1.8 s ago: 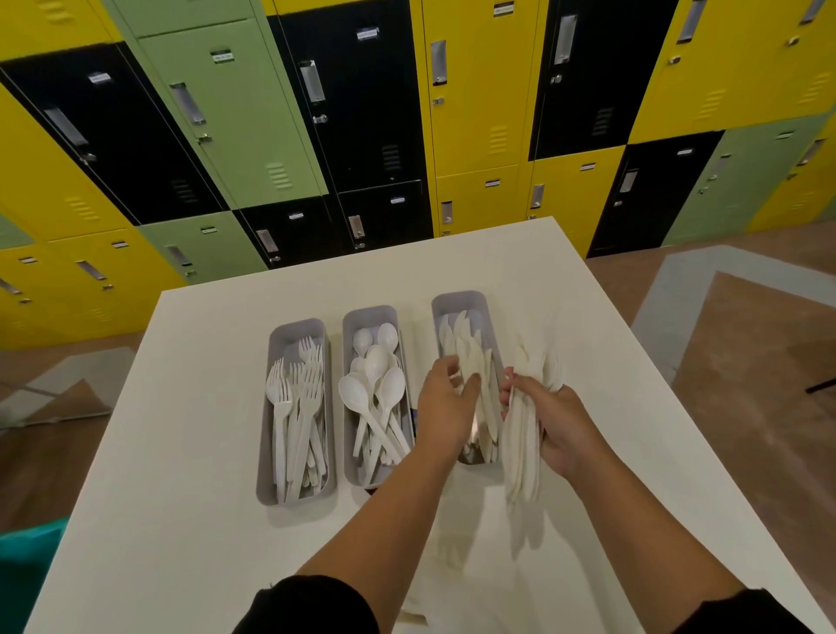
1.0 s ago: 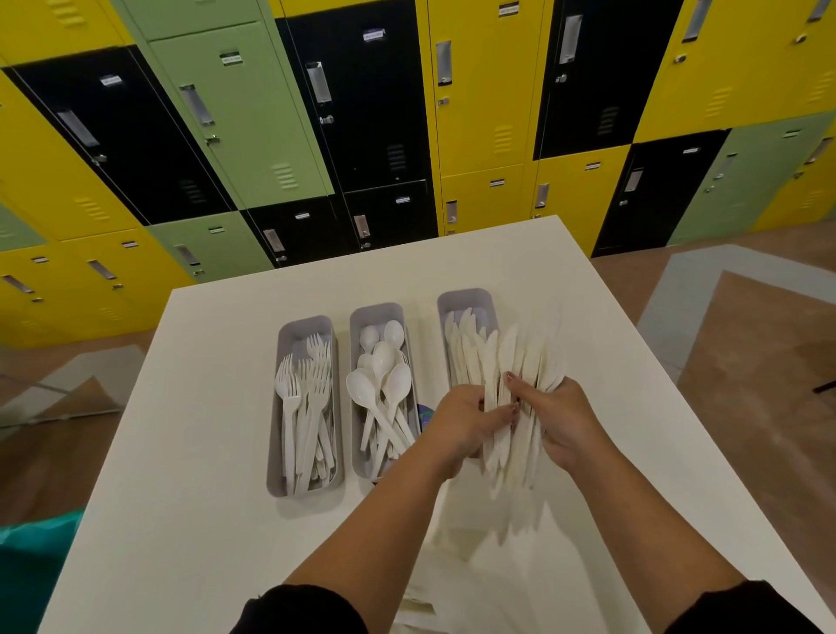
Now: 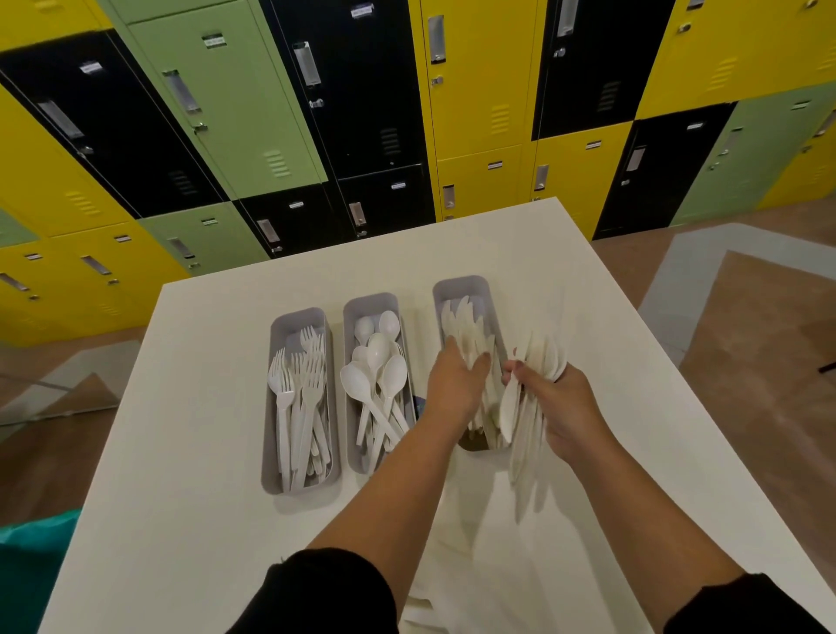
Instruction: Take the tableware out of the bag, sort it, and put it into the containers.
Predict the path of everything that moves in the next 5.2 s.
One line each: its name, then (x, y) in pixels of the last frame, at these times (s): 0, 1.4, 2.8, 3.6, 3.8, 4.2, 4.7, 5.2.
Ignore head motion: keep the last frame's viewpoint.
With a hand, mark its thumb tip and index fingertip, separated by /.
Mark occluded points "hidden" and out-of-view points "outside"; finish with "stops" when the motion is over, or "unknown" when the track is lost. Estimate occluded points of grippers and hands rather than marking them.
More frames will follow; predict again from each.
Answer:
bunch of white plastic knives: (528, 405) (476, 368) stops
few white plastic forks: hidden (540, 402) (425, 410) (324, 389) stops
left hand: (483, 348)/(473, 341) (456, 413)/(466, 393) (364, 373)/(388, 398) (285, 407)/(303, 393) (279, 397)/(297, 388) (292, 426)/(292, 418) (291, 410)/(278, 411) (353, 631)/(365, 632)
right hand: (514, 364)/(509, 359) (522, 355)/(509, 338) (392, 390)/(369, 374) (289, 395)/(302, 371) (284, 405)/(285, 393) (308, 422)/(299, 403) (304, 435)/(291, 417) (358, 619)/(347, 616)

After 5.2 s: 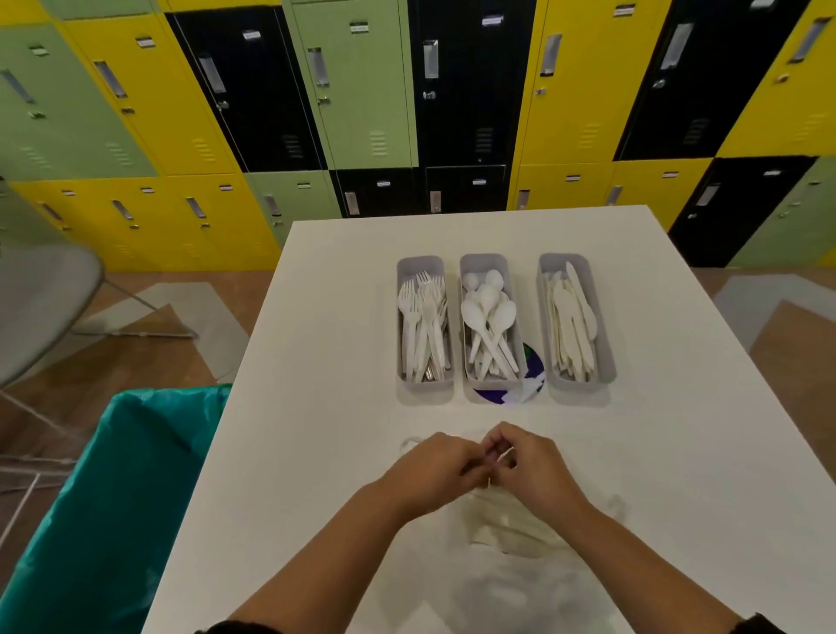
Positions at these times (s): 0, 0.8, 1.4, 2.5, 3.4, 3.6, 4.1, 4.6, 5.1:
translucent white plastic bag: (503, 556) (503, 556) (482, 519) (480, 521) (496, 372) stops
handful of white plastic knives: hidden hidden (480, 542) (482, 496) (576, 385) (569, 361) (580, 345) (588, 311) (591, 305)
left hand: (487, 468)/(490, 477) (466, 566)/(473, 454) (469, 551)/(446, 442) (447, 490)/(449, 459) (569, 400)/(570, 417) (560, 386)/(573, 406) (569, 364)/(584, 377) (571, 331)/(570, 318) (576, 330)/(584, 334)
right hand: (484, 468)/(481, 459) (489, 559)/(499, 455) (489, 553)/(494, 520) (504, 515)/(489, 489) (547, 326)/(538, 338) (546, 325)/(525, 324) (552, 327)/(540, 332) (583, 327)/(565, 321) (592, 312)/(586, 304)

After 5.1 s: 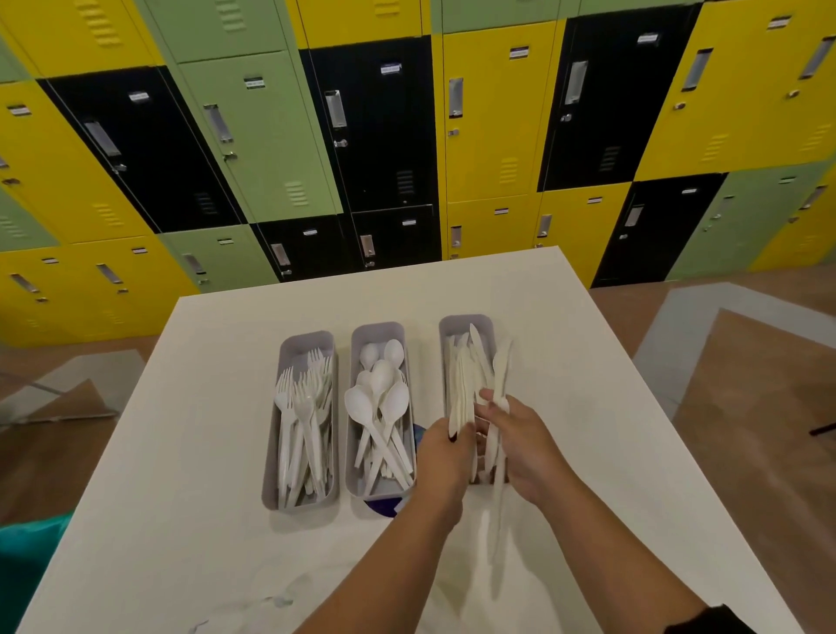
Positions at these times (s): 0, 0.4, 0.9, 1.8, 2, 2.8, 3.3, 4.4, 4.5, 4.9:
translucent white plastic bag: (268, 614) (268, 614) (268, 614) (268, 614) (268, 614) (268, 614) (268, 614) outside outside outside
white plastic fork: hidden hidden hidden (499, 373) (465, 374) (379, 393) (295, 422) (272, 451) hidden hidden
left hand: (466, 422)/(478, 423) (481, 427)/(467, 405) (481, 405)/(477, 418) (470, 382)/(465, 374) (473, 379)/(480, 398) (381, 404)/(391, 409) (284, 430)/(281, 425) outside outside outside/(339, 633)
right hand: (480, 401)/(469, 393) (498, 399)/(484, 391) (478, 413)/(464, 423) (504, 393)/(494, 402) (478, 394)/(468, 413) (456, 329)/(470, 319) (431, 410)/(428, 386) outside/(369, 603) outside/(372, 589) outside/(401, 568)

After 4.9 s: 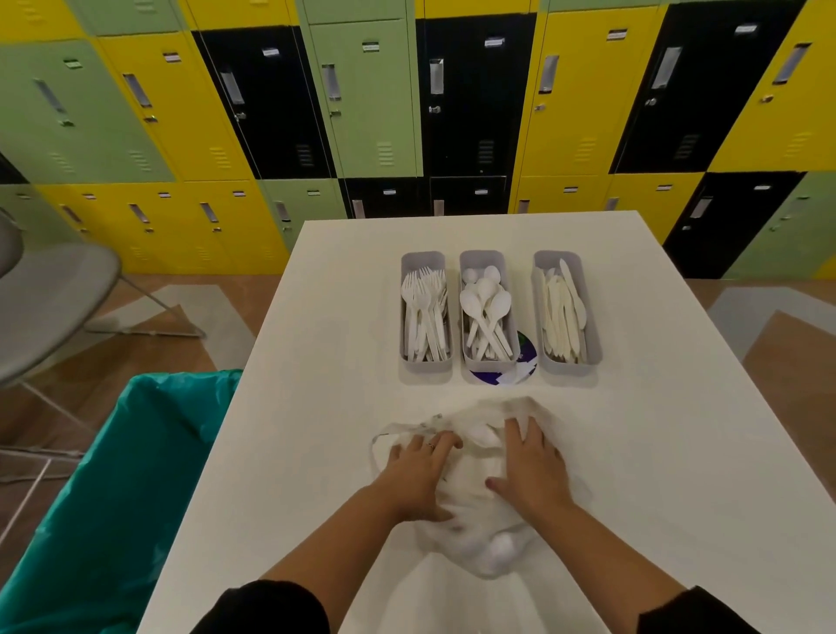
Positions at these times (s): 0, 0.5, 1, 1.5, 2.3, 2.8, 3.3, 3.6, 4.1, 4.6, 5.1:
translucent white plastic bag: (473, 490) (473, 503) (482, 490) (477, 501) (477, 501) (477, 501) (477, 501) (477, 501) (477, 501) (477, 501) (464, 506)
bunch of white plastic spoons: hidden (475, 468) (575, 408) (555, 363) (525, 344) (492, 305) (485, 307) (484, 300) (488, 298) (487, 308) (487, 308)
left hand: (454, 515)/(458, 446) (463, 493)/(452, 409) (461, 488)/(448, 408) (554, 372)/(553, 392) (515, 358)/(532, 359) (493, 312)/(495, 321) (485, 322)/(479, 302) (479, 293)/(479, 283) (480, 302)/(488, 285) (487, 422)/(482, 413) (462, 553)/(458, 444)
right hand: (481, 473)/(508, 409) (489, 480)/(483, 450) (541, 394)/(539, 388) (544, 338)/(524, 325) (526, 329)/(500, 329) (495, 315)/(487, 298) (488, 302)/(482, 291) (481, 269)/(492, 263) (500, 285)/(504, 271) (478, 383)/(476, 367) (480, 555)/(457, 484)

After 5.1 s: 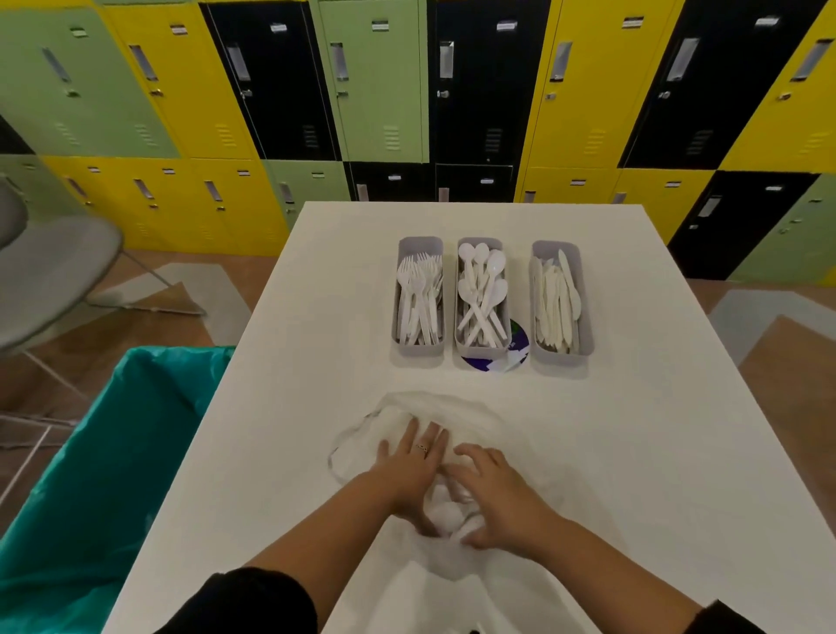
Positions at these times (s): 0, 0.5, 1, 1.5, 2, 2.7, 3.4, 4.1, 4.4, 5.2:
translucent white plastic bag: (451, 490) (454, 481) (452, 479) (437, 486) (442, 489) (440, 476) (440, 485) (466, 484) (477, 480) (477, 480)
bunch of mixed white plastic cutlery: (451, 510) (464, 496) (456, 480) (457, 465) (479, 441) (449, 468) (450, 464) (550, 362) (553, 358) (580, 346)
left hand: (441, 531)/(444, 427) (420, 539)/(439, 455) (427, 516)/(436, 447) (412, 432)/(420, 441) (412, 424)/(430, 426) (413, 486)/(415, 461) (413, 484)/(412, 439) (452, 462)/(454, 417) (511, 443)/(491, 443) (540, 287)/(552, 293)
right hand: (458, 534)/(440, 466) (482, 495)/(460, 461) (473, 480)/(465, 449) (464, 477)/(456, 445) (461, 453)/(463, 432) (425, 476)/(436, 459) (445, 487)/(430, 480) (529, 335)/(529, 314) (537, 324)/(526, 309) (555, 307)/(541, 306)

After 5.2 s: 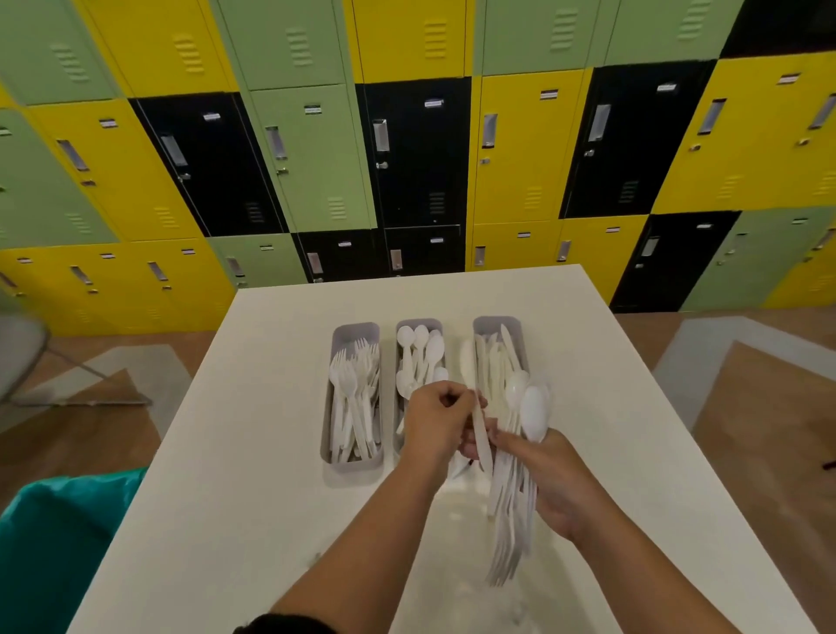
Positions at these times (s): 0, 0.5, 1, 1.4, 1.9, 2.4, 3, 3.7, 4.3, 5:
bunch of mixed white plastic cutlery: (517, 471) (574, 446) (554, 446) (555, 433) (543, 440) (504, 452) (436, 447) (472, 451) (475, 429) (470, 392)
white plastic knife: (475, 405) (500, 374) hidden hidden hidden hidden hidden hidden hidden hidden
white plastic knife: hidden hidden (521, 395) (504, 369) (498, 353) hidden hidden hidden hidden hidden
few white plastic spoons: hidden hidden hidden hidden hidden (453, 358) (416, 377) (397, 368) (421, 386) (410, 372)
left hand: (471, 395)/(482, 403) (509, 359)/(494, 356) (494, 358)/(499, 367) (496, 357)/(504, 368) (542, 382)/(532, 404) (485, 355)/(474, 373) (437, 366)/(449, 378) (403, 363)/(411, 369) (425, 393)/(400, 361) (429, 406)/(441, 418)
right hand: (485, 425)/(472, 421) (548, 407)/(530, 407) (526, 400)/(504, 406) (530, 398)/(517, 390) (517, 402)/(502, 404) (476, 413)/(471, 419) (409, 404)/(397, 406) (467, 396)/(461, 393) (502, 380)/(499, 375) (513, 372)/(527, 364)

